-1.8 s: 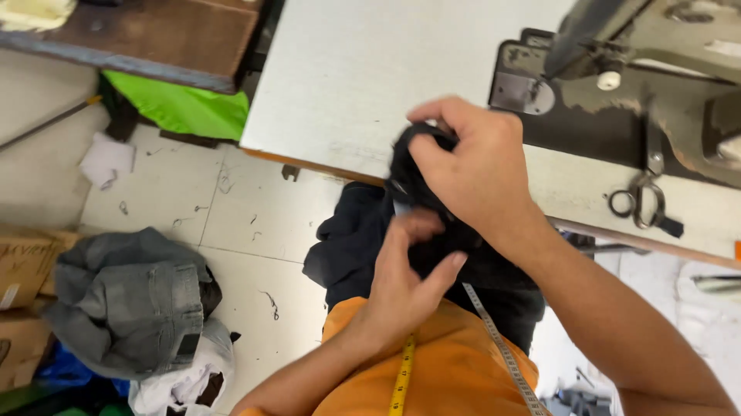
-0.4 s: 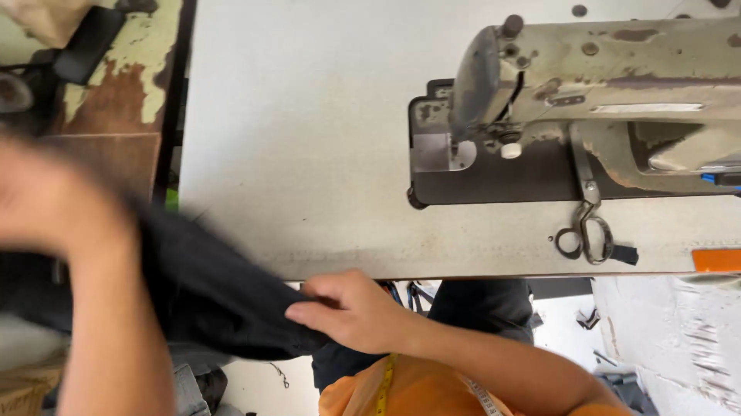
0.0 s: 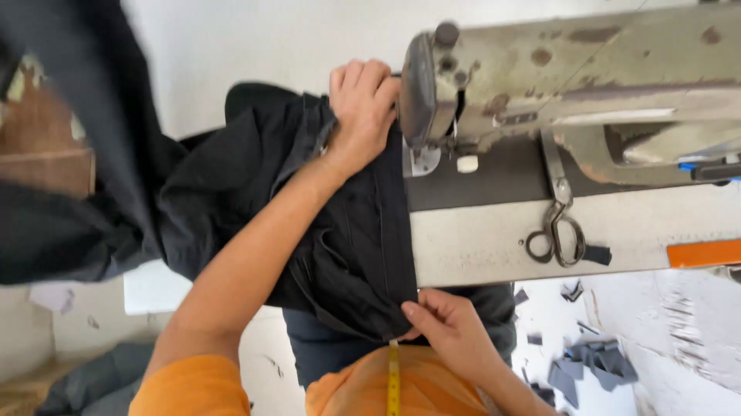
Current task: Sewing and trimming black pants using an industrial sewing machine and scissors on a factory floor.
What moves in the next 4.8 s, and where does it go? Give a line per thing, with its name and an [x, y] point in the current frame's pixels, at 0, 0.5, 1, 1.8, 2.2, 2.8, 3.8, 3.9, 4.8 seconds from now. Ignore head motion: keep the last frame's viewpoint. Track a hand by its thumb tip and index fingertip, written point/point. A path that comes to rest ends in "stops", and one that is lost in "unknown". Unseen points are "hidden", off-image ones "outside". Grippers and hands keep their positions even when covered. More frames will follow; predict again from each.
black pants: [243, 191] [250, 198] [254, 197] [250, 197] [248, 199] [243, 211] [255, 199] [248, 195] [255, 212]
left hand: [394, 114]/[394, 102] [407, 176]/[398, 138] [418, 178]/[406, 132] [414, 185]/[399, 144] [409, 183]/[395, 142] [408, 201]/[393, 157] [416, 182]/[403, 137] [415, 182]/[404, 132] [407, 209]/[389, 198]
right hand: [403, 310]/[412, 330] [442, 212]/[442, 215] [415, 155]/[429, 150] [428, 165]/[438, 150] [404, 174]/[431, 160] [424, 172]/[419, 174] [484, 146]/[486, 153] [608, 147]/[600, 142] [390, 335]/[428, 359]

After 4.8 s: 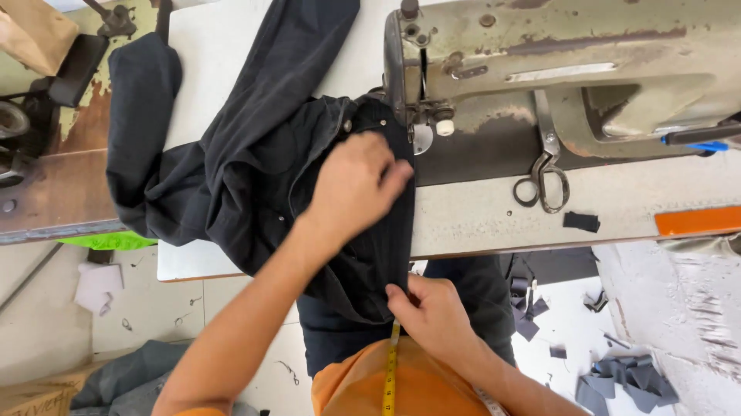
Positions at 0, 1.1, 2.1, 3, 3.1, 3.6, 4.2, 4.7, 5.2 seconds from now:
black pants: [272, 173] [280, 182] [262, 178] [262, 181] [265, 181] [260, 177] [260, 170] [265, 174] [257, 173]
left hand: [404, 173]/[389, 166] [411, 204]/[390, 198] [411, 237]/[409, 240] [415, 246]/[408, 250] [415, 249]/[408, 252] [404, 185]/[402, 176] [399, 176]/[403, 161] [410, 188]/[405, 166] [407, 184]/[405, 160]
right hand: [390, 290]/[423, 310] [392, 294]/[427, 311] [394, 178]/[403, 183] [408, 171]/[413, 184] [410, 177]/[415, 187] [412, 206]/[421, 198] [409, 213]/[408, 196] [424, 177]/[420, 158] [407, 224]/[409, 193]

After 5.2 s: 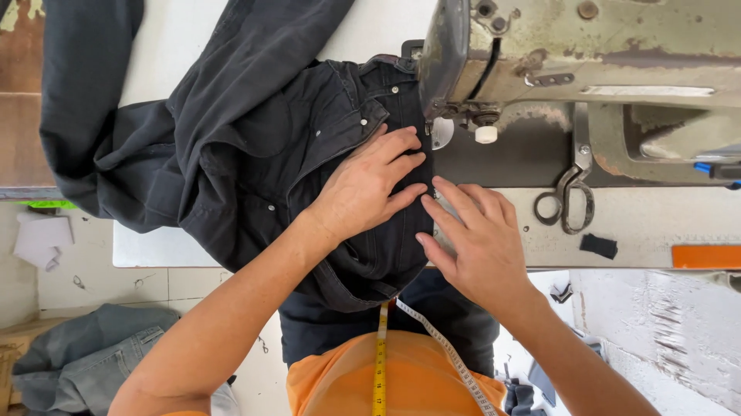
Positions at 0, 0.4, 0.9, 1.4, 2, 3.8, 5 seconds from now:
black pants: [245, 156] [244, 139] [246, 133] [244, 132] [242, 112] [212, 104] [172, 186]
left hand: [423, 187]/[424, 158] [423, 169]/[424, 139] [423, 180]/[420, 130] [425, 216]/[415, 162] [424, 185]/[416, 135] outside [352, 147]/[353, 135]
right hand: [419, 233]/[426, 199] [420, 215]/[426, 181] [427, 235]/[420, 213] [454, 216]/[445, 191] [673, 182]/[718, 158] [691, 181]/[662, 157] [373, 161]/[376, 170]

